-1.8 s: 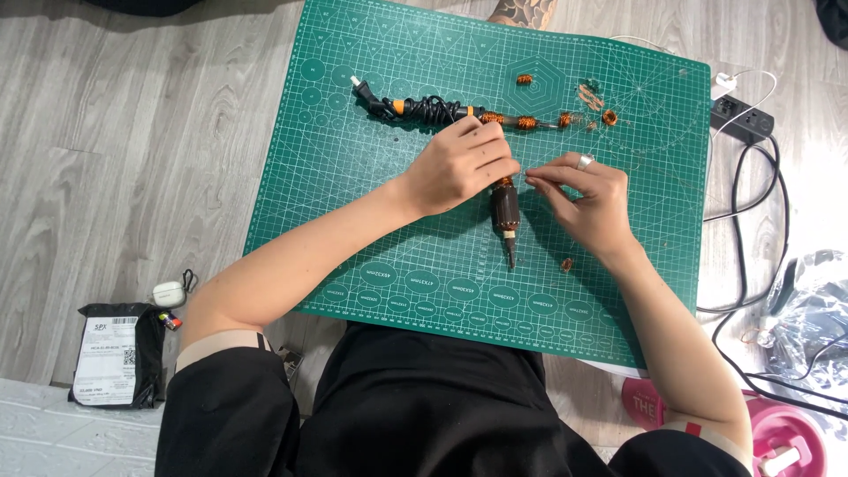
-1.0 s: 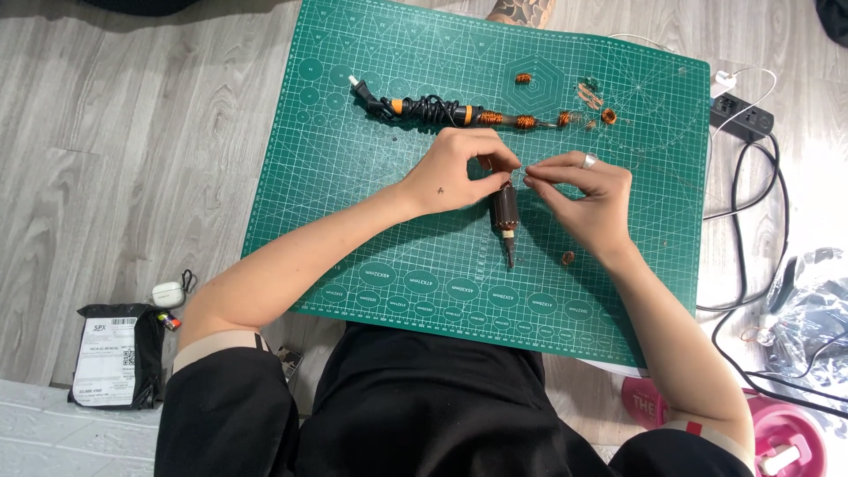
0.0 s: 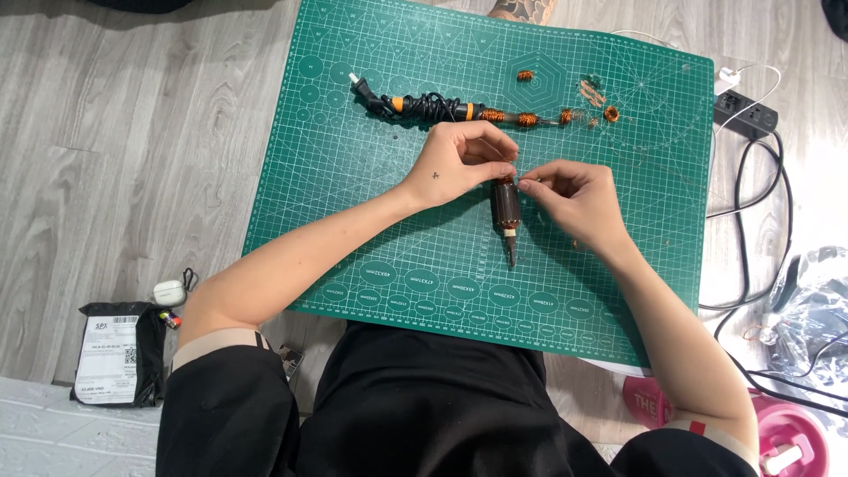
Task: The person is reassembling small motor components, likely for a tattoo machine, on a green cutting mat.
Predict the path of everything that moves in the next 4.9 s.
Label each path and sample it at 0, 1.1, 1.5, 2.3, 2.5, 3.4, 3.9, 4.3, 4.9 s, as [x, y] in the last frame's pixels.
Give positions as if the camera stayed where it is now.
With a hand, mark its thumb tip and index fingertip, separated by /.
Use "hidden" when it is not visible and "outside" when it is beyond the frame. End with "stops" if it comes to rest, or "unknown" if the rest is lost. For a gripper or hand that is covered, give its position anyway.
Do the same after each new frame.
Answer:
thin copper wire strand: [521, 180] [539, 158] [527, 172] [534, 168] [537, 167] [530, 168] [544, 163] [546, 159] [524, 169]
left hand: [512, 167]/[519, 147] [516, 174]/[522, 161] [515, 169]/[520, 159] [517, 179]/[519, 179] [518, 178]/[520, 178] [517, 181]/[521, 167] stops
right hand: [527, 188]/[529, 182] [550, 157]/[543, 150] [533, 181]/[535, 155] [541, 171]/[536, 170] [541, 170]/[538, 171] [542, 167]/[541, 172] [545, 161]/[544, 164] [550, 156]/[551, 157] [529, 173]/[524, 162]

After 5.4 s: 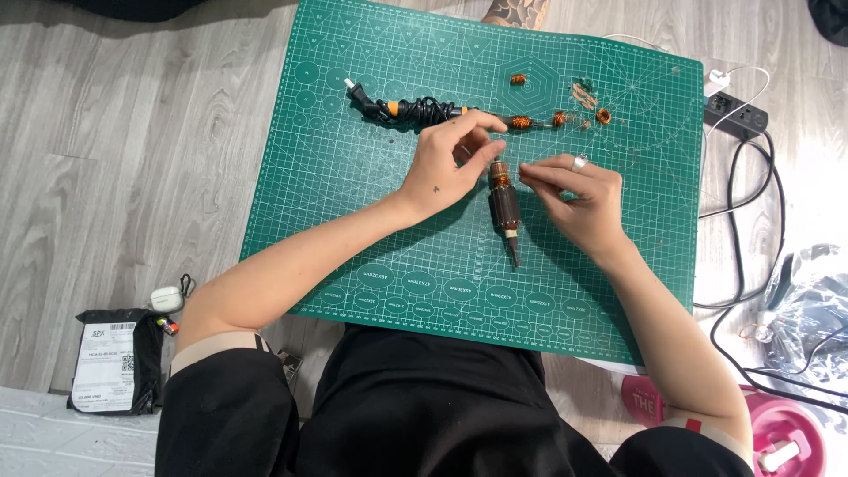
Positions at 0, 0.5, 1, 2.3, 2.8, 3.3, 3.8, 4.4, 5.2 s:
thin copper wire strand: [521, 171] [522, 171] [523, 174] [536, 164] [524, 172] [526, 173] [522, 181] [519, 178] [544, 152]
left hand: [501, 139]/[506, 127] [498, 147]/[500, 164] [497, 158]/[526, 145] [508, 162]/[523, 112] [514, 171]/[528, 129] [512, 178]/[527, 127] [514, 176]/[536, 140] [513, 182]/[535, 135] [509, 184]/[517, 100]
right hand: [527, 174]/[519, 168] [535, 167]/[524, 173] [526, 177]/[525, 166] [536, 166]/[538, 158] [523, 180]/[527, 165] [532, 169]/[530, 170] [533, 188]/[523, 177] [524, 178]/[523, 177] [562, 152]/[544, 154]

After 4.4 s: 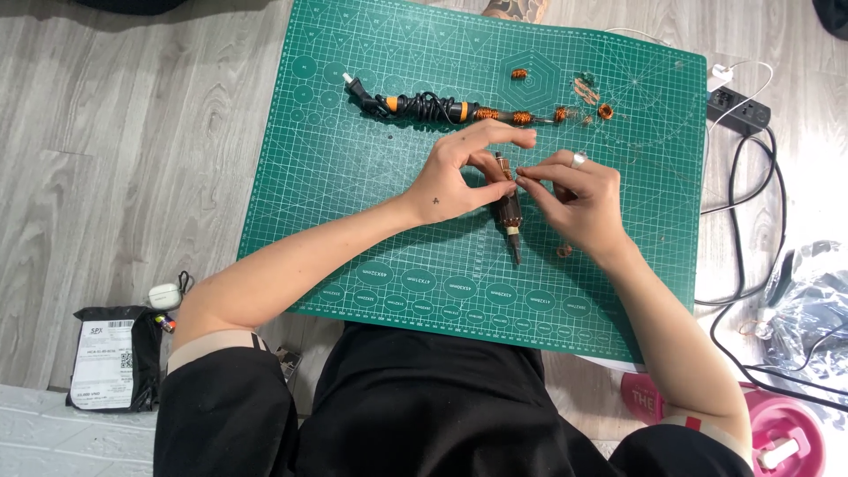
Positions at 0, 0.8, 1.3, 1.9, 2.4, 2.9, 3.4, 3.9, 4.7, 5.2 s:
motor armature with copper windings: [506, 207] [506, 208] [505, 206] [503, 204] [501, 199] [505, 195] [510, 197] [494, 200] [486, 167] [504, 183]
thin copper wire strand: [518, 175] [543, 148] [592, 121] [646, 109] [600, 120] [550, 133] [545, 141] [539, 146] [514, 190] [531, 150]
left hand: [513, 178]/[534, 131] [509, 180]/[516, 96] [507, 190]/[528, 115] [504, 176]/[530, 134] [506, 154]/[520, 146] [508, 159]/[516, 152] [513, 179]/[513, 174] [503, 180]/[499, 182] [490, 173]/[490, 149] [516, 189]/[528, 172]
right hand: [523, 175]/[522, 174] [562, 149]/[543, 150] [614, 126]/[588, 116] [661, 114]/[645, 101] [538, 154]/[529, 125] [583, 134]/[554, 130] [583, 141]/[548, 141] [583, 147]/[548, 147] [548, 187]/[523, 190] [548, 161]/[531, 147]

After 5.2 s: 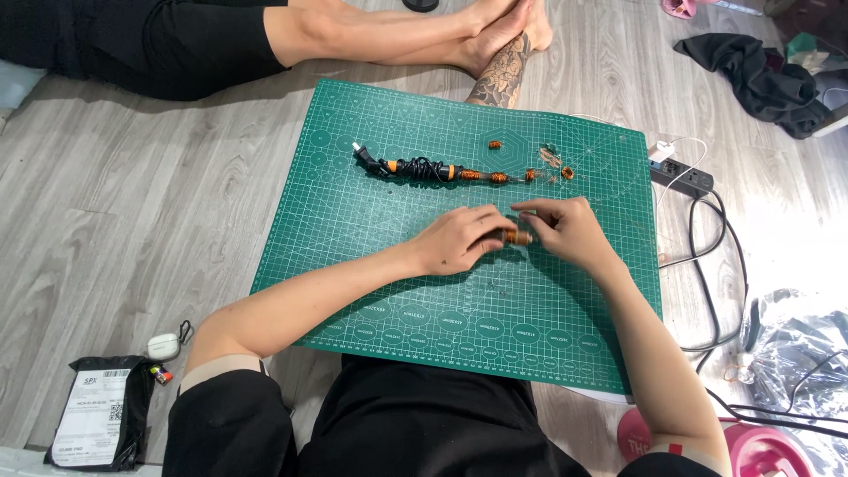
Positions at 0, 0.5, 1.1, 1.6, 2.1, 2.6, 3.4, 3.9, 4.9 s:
motor armature with copper windings: [493, 236] [489, 230] [481, 207] [493, 230] [486, 212] [482, 214] [483, 227] [486, 233] [478, 203]
left hand: [504, 241]/[513, 227] [503, 236]/[507, 218] [492, 204]/[497, 196] [504, 237]/[514, 205] [497, 207]/[508, 202] [503, 218]/[510, 208] [504, 239]/[503, 224] [503, 245]/[506, 219] [491, 210]/[492, 194]
right hand: [529, 219]/[514, 208] [517, 214]/[522, 221] [520, 217]/[507, 217] [529, 207]/[530, 210] [527, 217]/[518, 225] [520, 214]/[517, 216] [532, 213]/[516, 207] [521, 205]/[525, 206] [514, 224]/[505, 223]

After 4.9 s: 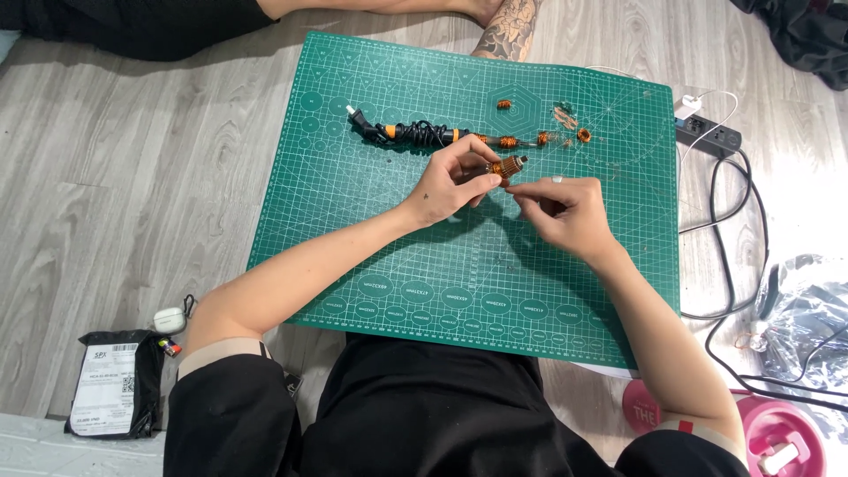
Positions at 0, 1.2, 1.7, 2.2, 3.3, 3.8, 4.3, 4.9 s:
motor armature with copper windings: [482, 172] [483, 186] [485, 199] [491, 210] [477, 168] [477, 166] [476, 167] [483, 181]
thin copper wire strand: [507, 189] [521, 194] [530, 204] [520, 194] [508, 175] [509, 176] [508, 189] [509, 196]
left hand: [497, 179]/[498, 162] [505, 187]/[502, 176] [508, 206]/[505, 189] [510, 221]/[516, 195] [497, 171]/[502, 154] [497, 169]/[501, 151] [497, 165]/[503, 153] [508, 180]/[511, 165]
right hand: [521, 195]/[511, 195] [531, 185]/[528, 192] [532, 209]/[522, 221] [521, 185]/[528, 193] [519, 192]/[509, 172] [519, 194]/[511, 174] [517, 195]/[511, 191] [513, 204]/[514, 192]

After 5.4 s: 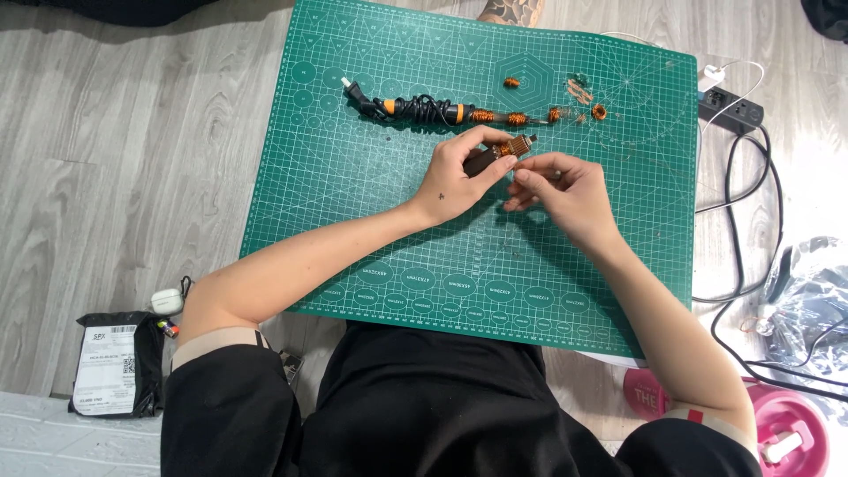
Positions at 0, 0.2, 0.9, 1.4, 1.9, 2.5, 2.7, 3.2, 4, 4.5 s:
thin copper wire strand: [515, 168] [512, 172] [528, 160] [524, 166] [522, 172] [532, 162] [537, 156] [519, 167] [521, 172] [524, 163]
left hand: [510, 156]/[515, 143] [511, 158]/[514, 143] [512, 161]/[513, 146] [511, 159]/[513, 145] [512, 164]/[513, 148] [510, 162]/[512, 149] [509, 163]/[514, 154] [509, 160]/[516, 150] [508, 157]/[517, 149] [512, 163]/[523, 161]
right hand: [518, 178]/[517, 171] [511, 176]/[510, 172] [533, 160]/[530, 165] [528, 168]/[530, 159] [536, 176]/[521, 174] [543, 165]/[534, 158] [547, 155]/[543, 151] [532, 165]/[523, 168] [523, 179]/[522, 169] [523, 164]/[528, 155]

